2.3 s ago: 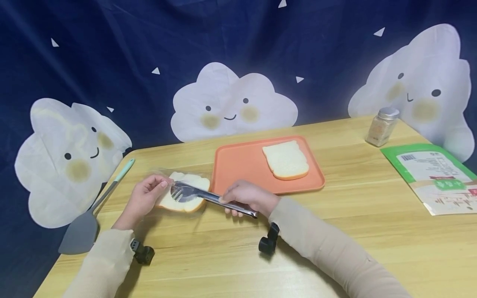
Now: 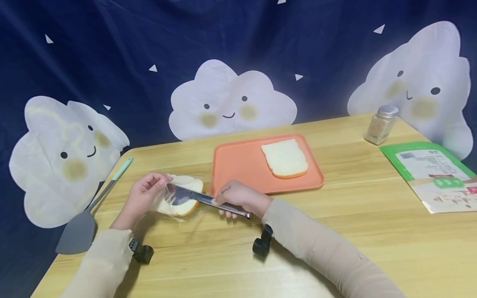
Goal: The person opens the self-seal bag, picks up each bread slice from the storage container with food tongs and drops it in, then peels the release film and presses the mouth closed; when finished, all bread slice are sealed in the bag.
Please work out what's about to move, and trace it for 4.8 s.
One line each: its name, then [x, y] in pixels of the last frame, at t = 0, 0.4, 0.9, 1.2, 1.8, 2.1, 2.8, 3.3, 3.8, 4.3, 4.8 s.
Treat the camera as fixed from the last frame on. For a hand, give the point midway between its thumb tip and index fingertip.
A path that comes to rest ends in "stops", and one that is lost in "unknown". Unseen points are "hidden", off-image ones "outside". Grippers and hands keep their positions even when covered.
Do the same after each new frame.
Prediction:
metal food tongs: [206, 200] [205, 200] [203, 199] [201, 200] stops
right hand: [211, 207] [209, 205] [207, 206] [204, 206] [203, 207] [199, 208] stops

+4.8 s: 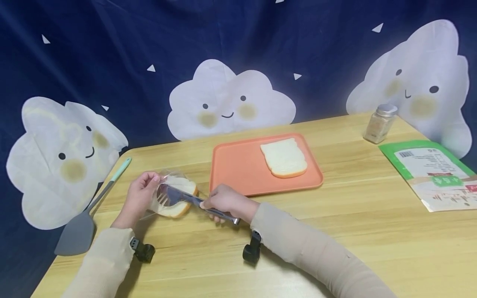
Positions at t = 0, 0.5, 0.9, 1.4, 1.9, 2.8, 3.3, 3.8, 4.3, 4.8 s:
metal food tongs: [197, 202] [194, 201] [197, 199] [198, 201] [202, 201] [208, 200] [207, 199] [224, 193] [249, 173] [295, 157]
white bread slice: [174, 197] [172, 196] [171, 194] [174, 194] [176, 196] [174, 189] [172, 191] [169, 188] [166, 192] [166, 192]
left hand: [156, 179] [161, 178] [174, 185] [173, 182] [167, 179] [168, 179] [160, 178] [152, 176] [155, 174] [160, 176]
right hand: [200, 210] [196, 208] [199, 206] [199, 208] [205, 206] [212, 207] [213, 208] [231, 199] [258, 179] [302, 164]

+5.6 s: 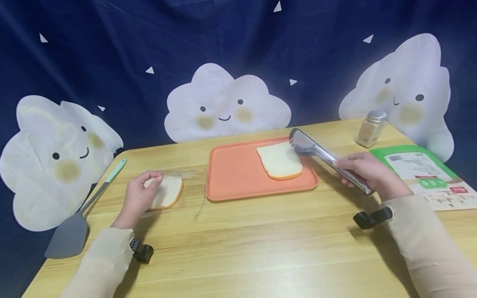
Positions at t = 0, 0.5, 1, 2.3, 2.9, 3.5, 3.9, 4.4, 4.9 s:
metal food tongs: [328, 159] [325, 163] [324, 167] [303, 138] [292, 141] [283, 151] [277, 159] stops
white bread slice: [280, 161] [280, 161] [280, 161] [270, 141] [262, 145] [250, 152] stops
right hand: [334, 167] [330, 172] [329, 177] [319, 151] [308, 156] [298, 162] [292, 169] [286, 168] [286, 168]

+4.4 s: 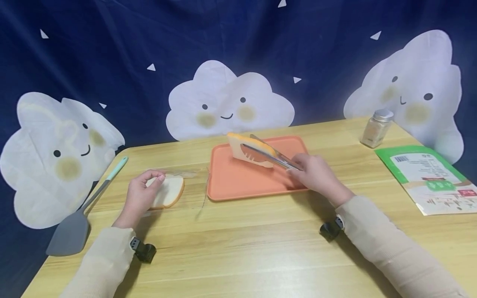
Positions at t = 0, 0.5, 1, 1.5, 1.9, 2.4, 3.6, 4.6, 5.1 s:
metal food tongs: [274, 157] [276, 158] [279, 167] [271, 189] [253, 198] [247, 206] [226, 201] [218, 199] [211, 198]
white bread slice: [251, 150] [254, 149] [247, 155] [234, 179] [218, 189] [209, 200] [191, 198] [187, 196] [182, 194]
left hand: [161, 176] [160, 175] [160, 175] [162, 176] [160, 176] [160, 178] [163, 178] [168, 180] [170, 180]
right hand: [289, 168] [289, 168] [288, 176] [280, 198] [261, 208] [255, 214] [233, 209] [224, 207] [215, 206]

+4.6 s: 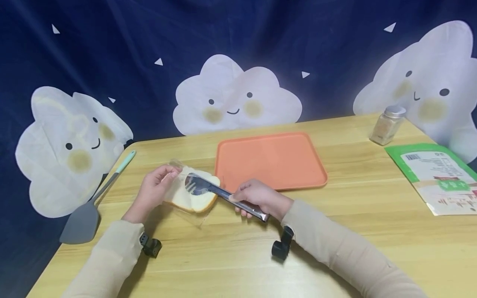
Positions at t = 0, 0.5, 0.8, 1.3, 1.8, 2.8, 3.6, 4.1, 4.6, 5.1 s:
metal food tongs: [224, 195] [216, 193] [211, 193] [208, 192] [206, 190] [208, 188] [211, 189] [215, 189] [230, 195] [255, 192]
white bread slice: [193, 190] [188, 189] [185, 189] [182, 187] [180, 182] [182, 184] [186, 186] [184, 188] [181, 189] [186, 189]
right hand: [229, 203] [220, 201] [214, 200] [209, 197] [205, 195] [208, 196] [213, 196] [220, 198] [237, 203] [266, 200]

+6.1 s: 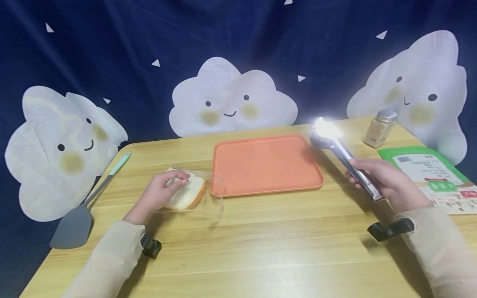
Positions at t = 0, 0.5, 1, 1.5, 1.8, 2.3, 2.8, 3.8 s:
metal food tongs: [347, 159] [360, 156] [357, 160] [354, 163] stops
left hand: [185, 182] [185, 182] [186, 183] [187, 183] [187, 182] [186, 182] [182, 169] [218, 165]
right hand: [349, 165] [365, 166] unknown

